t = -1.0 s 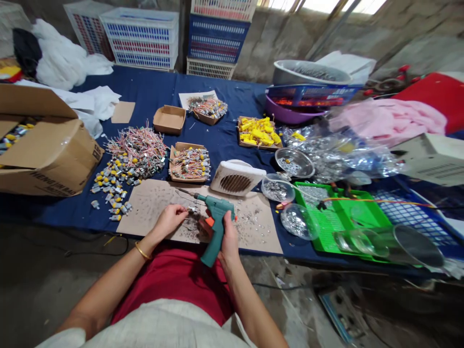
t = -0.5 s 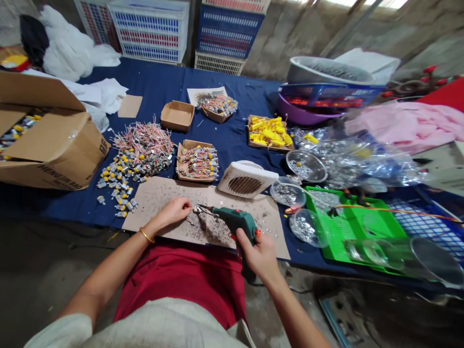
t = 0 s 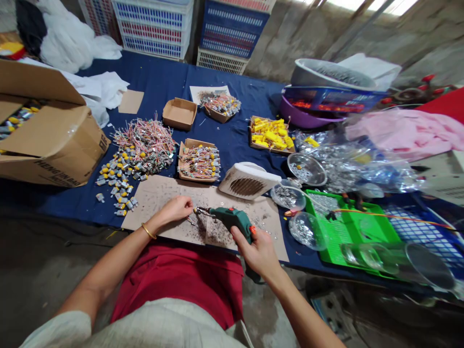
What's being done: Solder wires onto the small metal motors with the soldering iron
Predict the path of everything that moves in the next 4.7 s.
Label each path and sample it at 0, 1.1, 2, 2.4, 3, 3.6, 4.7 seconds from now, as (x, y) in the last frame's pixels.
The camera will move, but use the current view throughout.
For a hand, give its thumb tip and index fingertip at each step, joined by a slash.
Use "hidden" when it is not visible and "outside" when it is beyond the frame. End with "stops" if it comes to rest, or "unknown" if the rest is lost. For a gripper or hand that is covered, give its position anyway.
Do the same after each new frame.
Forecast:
green soldering gun: (236, 220) (245, 228) (256, 239) (251, 245) stops
left hand: (190, 208)/(192, 210) (190, 209)/(191, 210) (185, 211)/(191, 208) (192, 217)/(191, 218) (192, 222)/(190, 224) (194, 215)/(190, 218) (193, 218)/(192, 219)
right hand: (232, 227)/(242, 245) (241, 237)/(244, 249) (253, 246)/(255, 265) (250, 252)/(246, 269) stops

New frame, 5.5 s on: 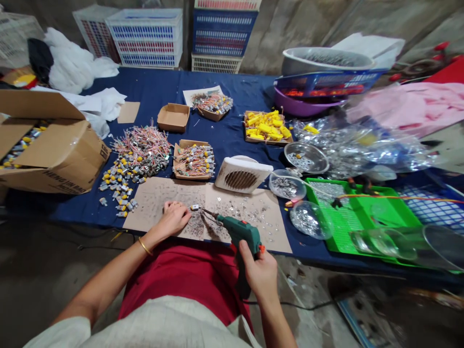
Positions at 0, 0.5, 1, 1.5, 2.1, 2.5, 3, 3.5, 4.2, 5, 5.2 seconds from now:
green soldering gun: (241, 233) (245, 234) (247, 231) (249, 231) (250, 231) (250, 232) (250, 232) (252, 232) (229, 233) (226, 235) (224, 235)
right hand: (240, 239)/(240, 256) (243, 240)/(244, 258) (249, 235)/(240, 246) (251, 235)/(241, 244) (252, 236)/(241, 245) (254, 237)/(243, 245) (252, 235)/(243, 244) (255, 236)/(244, 244) (227, 242)/(228, 257) (222, 242)/(222, 245) (220, 244)/(219, 243)

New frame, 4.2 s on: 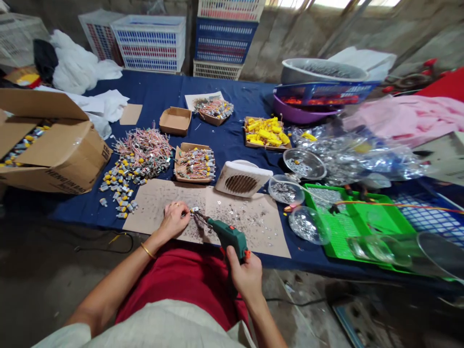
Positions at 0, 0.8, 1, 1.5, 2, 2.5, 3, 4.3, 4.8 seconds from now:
green soldering gun: (230, 237) (227, 239) (225, 239) (229, 241) (233, 241) (234, 240) (253, 229) (435, 207) (316, 165)
left hand: (188, 213)/(189, 215) (187, 214)/(188, 215) (187, 214)/(188, 215) (187, 213)/(188, 215) (187, 213)/(188, 215) (184, 214)/(188, 209) (193, 213)/(190, 216) (190, 211)/(195, 207) (171, 220)/(175, 214)
right hand: (228, 245)/(228, 260) (223, 246)/(222, 248) (221, 247)/(219, 246) (224, 251)/(223, 241) (230, 250)/(229, 247) (231, 250)/(229, 251) (251, 236)/(245, 253) outside/(421, 210) (337, 155)/(329, 154)

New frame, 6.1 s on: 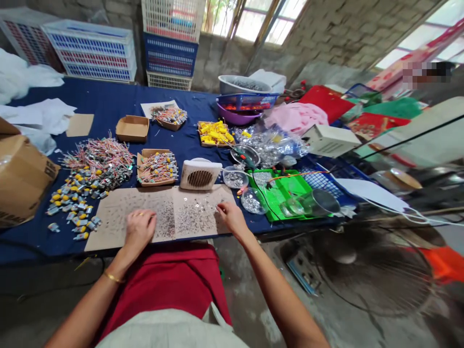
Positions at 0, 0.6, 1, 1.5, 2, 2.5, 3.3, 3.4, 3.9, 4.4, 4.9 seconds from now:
left hand: (156, 216)/(157, 215) (182, 207)/(183, 207) (186, 211)/(189, 210) (187, 210)/(188, 209) (183, 203)/(184, 202) (181, 199)/(181, 200) (188, 197)/(187, 197) (180, 196)/(180, 195) (183, 211)/(183, 210) (178, 209)/(178, 208) (185, 216)/(185, 215)
right hand: (217, 207)/(216, 208) (198, 199)/(197, 203) (193, 208)/(193, 213) (195, 210)/(194, 210) (197, 201)/(196, 204) (193, 195)/(192, 199) (199, 205)/(199, 207) (197, 204)/(197, 208) (196, 200)/(196, 204) (199, 201)/(200, 206) (208, 207)/(208, 210)

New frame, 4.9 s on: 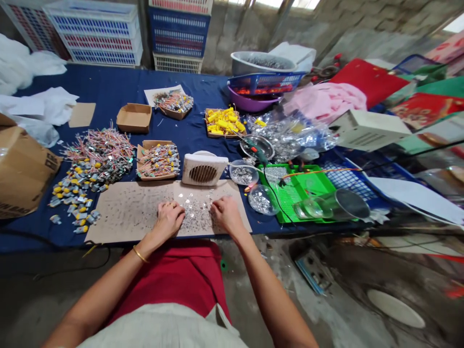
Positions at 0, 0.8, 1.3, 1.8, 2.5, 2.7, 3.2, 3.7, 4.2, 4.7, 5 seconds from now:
pinch of small shiny metal pieces: hidden hidden hidden hidden (251, 194) (202, 208) (182, 211) stops
left hand: (185, 213)/(185, 213) (176, 225)/(178, 224) (182, 218)/(183, 218) (178, 214)/(180, 213) (183, 212)/(183, 212) (182, 209)/(182, 209) (171, 219)/(174, 216) (174, 221)/(177, 218) (176, 213)/(177, 212) (170, 213)/(172, 213) (176, 213)/(176, 214)
right hand: (210, 205)/(210, 208) (186, 221)/(186, 224) (226, 223)/(224, 224) (255, 205)/(250, 197) (253, 194)/(247, 194) (214, 207)/(209, 208) (194, 212)/(192, 216) (195, 214)/(192, 217) (187, 215)/(185, 216) (176, 214)/(177, 217) (188, 216)/(187, 218)

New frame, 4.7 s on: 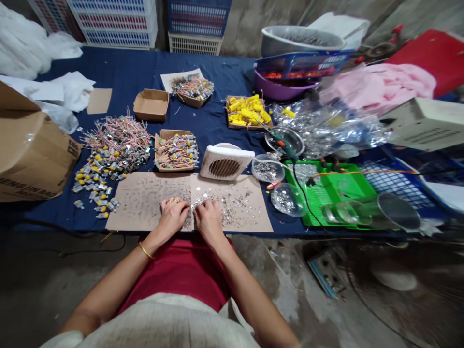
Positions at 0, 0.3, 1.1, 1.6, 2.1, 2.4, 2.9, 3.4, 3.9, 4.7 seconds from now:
left hand: (189, 208)/(190, 208) (194, 208)/(194, 209) (185, 208)/(187, 200) (193, 212)/(193, 213) (198, 221)/(200, 221) (202, 223)/(203, 223) (210, 225)/(208, 226) (199, 216)/(199, 217) (202, 217)/(200, 219) (216, 222)/(218, 223)
right hand: (195, 209)/(195, 212) (208, 212)/(206, 214) (208, 221)/(206, 220) (199, 217)/(199, 219) (210, 220)/(208, 223) (209, 222)/(204, 224) (208, 217)/(205, 216) (216, 216)/(215, 217) (209, 214)/(209, 220) (219, 219)/(214, 219)

